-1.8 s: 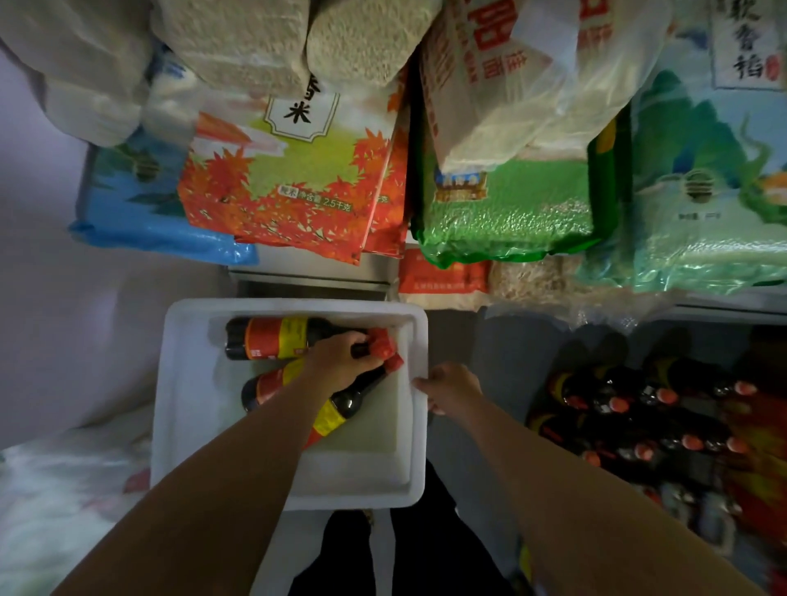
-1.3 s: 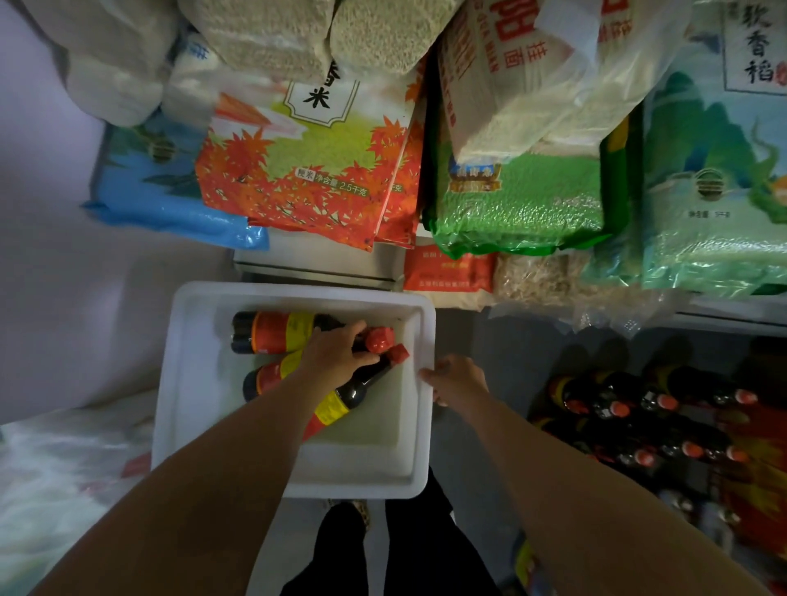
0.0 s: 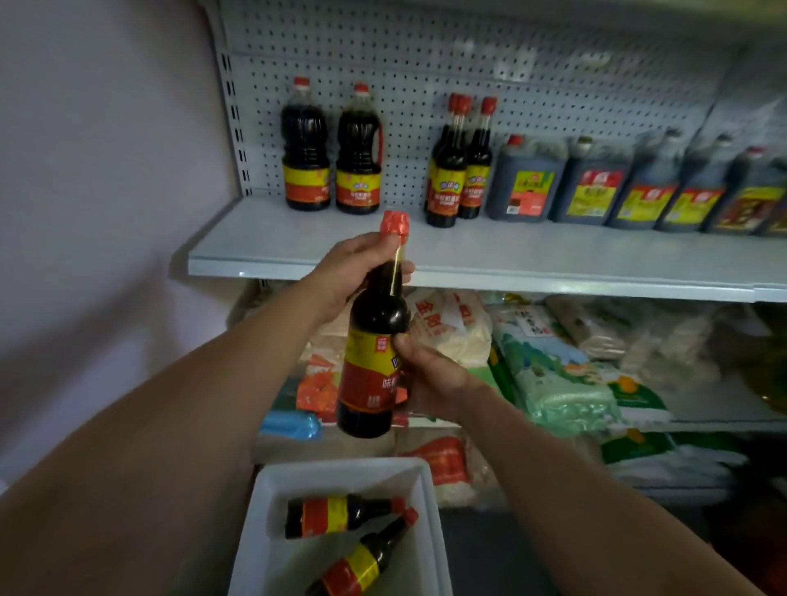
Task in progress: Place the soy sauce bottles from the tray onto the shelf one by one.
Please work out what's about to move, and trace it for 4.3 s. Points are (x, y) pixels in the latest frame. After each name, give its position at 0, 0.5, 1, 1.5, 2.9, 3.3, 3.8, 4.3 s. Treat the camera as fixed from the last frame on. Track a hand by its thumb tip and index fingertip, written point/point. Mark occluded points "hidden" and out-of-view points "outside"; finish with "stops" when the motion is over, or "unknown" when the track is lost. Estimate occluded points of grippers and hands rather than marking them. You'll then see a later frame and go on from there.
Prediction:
slim soy sauce bottle with red cap: (375, 338) (469, 219) (511, 188) (503, 179) (489, 171) stops
slim soy sauce bottle with red cap: (365, 562) (365, 562) (365, 562) (365, 562) (365, 562) (365, 562) (365, 562) (371, 540)
left hand: (398, 241)/(402, 246) (465, 259)/(445, 226) (507, 227)/(489, 201) (497, 215)/(485, 194) (450, 228)/(428, 219) (414, 303)/(392, 292) (385, 437)/(367, 429) (403, 501)/(386, 501)
right hand: (387, 345)/(368, 350) (468, 225)/(461, 233) (508, 236)/(508, 204) (501, 220)/(500, 198) (473, 233)/(483, 219) (444, 310)/(455, 295) (430, 455)/(442, 457) (436, 502)/(445, 514)

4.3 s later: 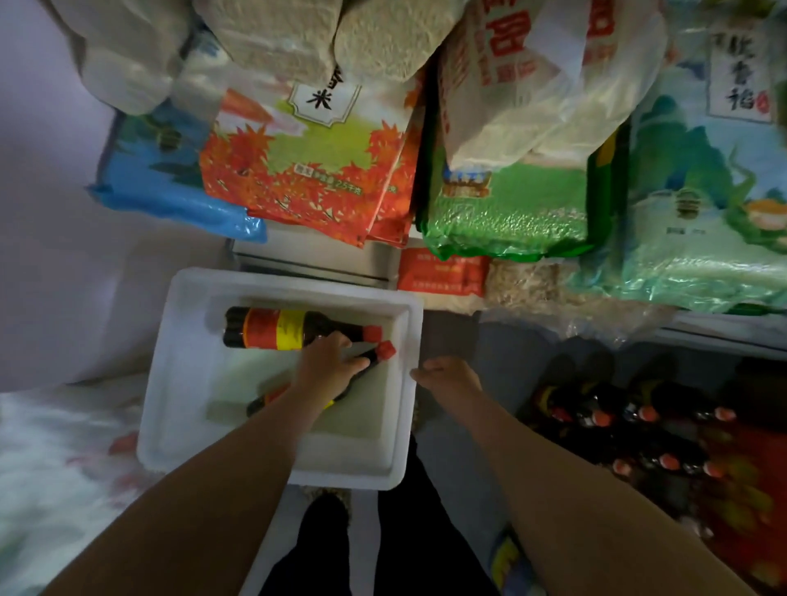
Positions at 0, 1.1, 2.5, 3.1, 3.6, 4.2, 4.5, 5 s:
left hand: (367, 360)/(348, 347) (362, 376)/(357, 357) unknown

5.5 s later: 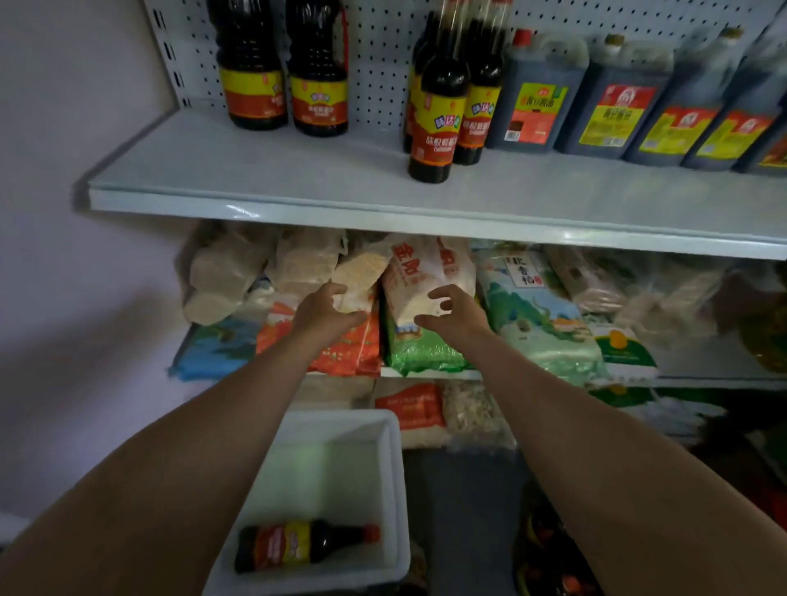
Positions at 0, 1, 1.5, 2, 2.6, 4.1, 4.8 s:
slim soy sauce bottle with red cap: (300, 543) (300, 543) (302, 526) (287, 511) (338, 389) (513, 101) (508, 99)
left hand: (370, 312)/(345, 287) (363, 505)/(345, 499) (366, 535)/(350, 526) (345, 507)/(339, 501) (368, 318)/(361, 315) (512, 143)/(489, 118) (499, 140)/(474, 136)
right hand: (414, 316)/(430, 296) (394, 475)/(406, 477) (391, 473)/(403, 479) (393, 470)/(404, 477) (361, 414)/(367, 391) (504, 164)/(507, 148) (512, 155)/(528, 140)

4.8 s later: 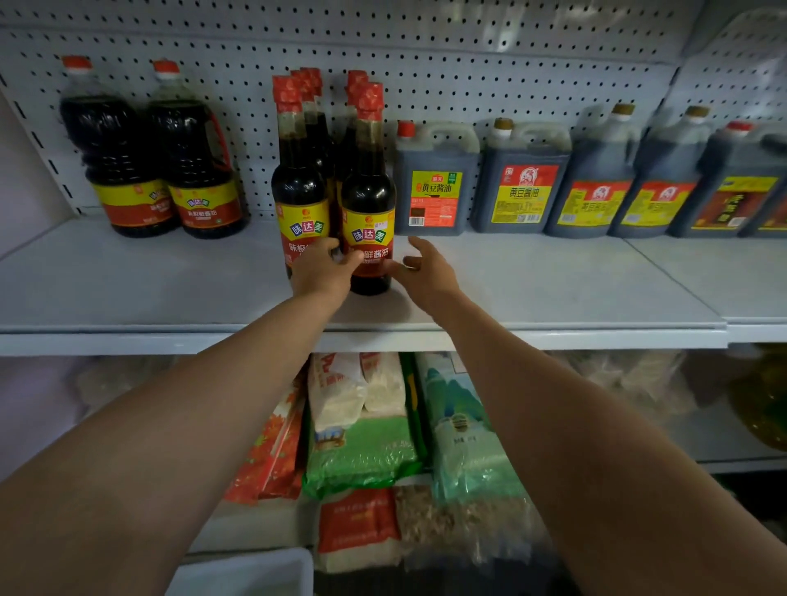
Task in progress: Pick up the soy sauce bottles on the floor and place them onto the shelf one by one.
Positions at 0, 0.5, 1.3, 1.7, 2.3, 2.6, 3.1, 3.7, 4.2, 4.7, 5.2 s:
left hand: (359, 249)/(340, 243) (422, 381)/(399, 342) outside outside outside outside outside outside outside outside outside
right hand: (383, 260)/(410, 238) (484, 405)/(522, 367) outside outside outside outside outside outside outside outside outside

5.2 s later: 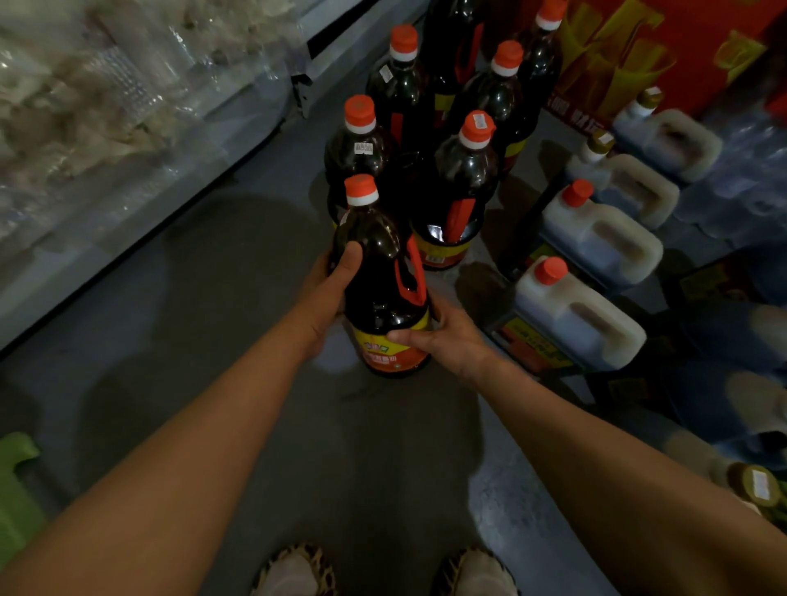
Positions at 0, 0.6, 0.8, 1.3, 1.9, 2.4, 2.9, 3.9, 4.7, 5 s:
large soy sauce bottle with red handle: (380, 283) (318, 297) (303, 307) (274, 281) hidden hidden hidden hidden hidden hidden
left hand: (361, 242)/(363, 233) (298, 242)/(309, 256) (276, 246)/(292, 266) (232, 193)/(264, 240) unknown
right hand: (390, 339)/(406, 289) (343, 325)/(353, 308) (323, 317)/(330, 311) (299, 282)/(307, 301) unknown

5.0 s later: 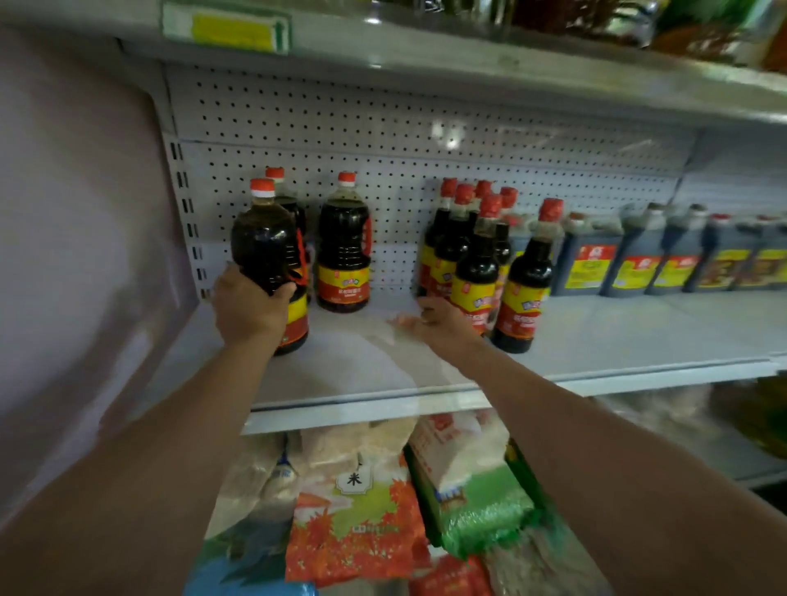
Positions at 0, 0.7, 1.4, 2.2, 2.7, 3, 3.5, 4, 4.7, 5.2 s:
left hand: (292, 284)/(244, 272) outside outside outside outside outside outside outside outside outside
right hand: (394, 318)/(411, 303) outside outside outside outside outside outside outside outside outside

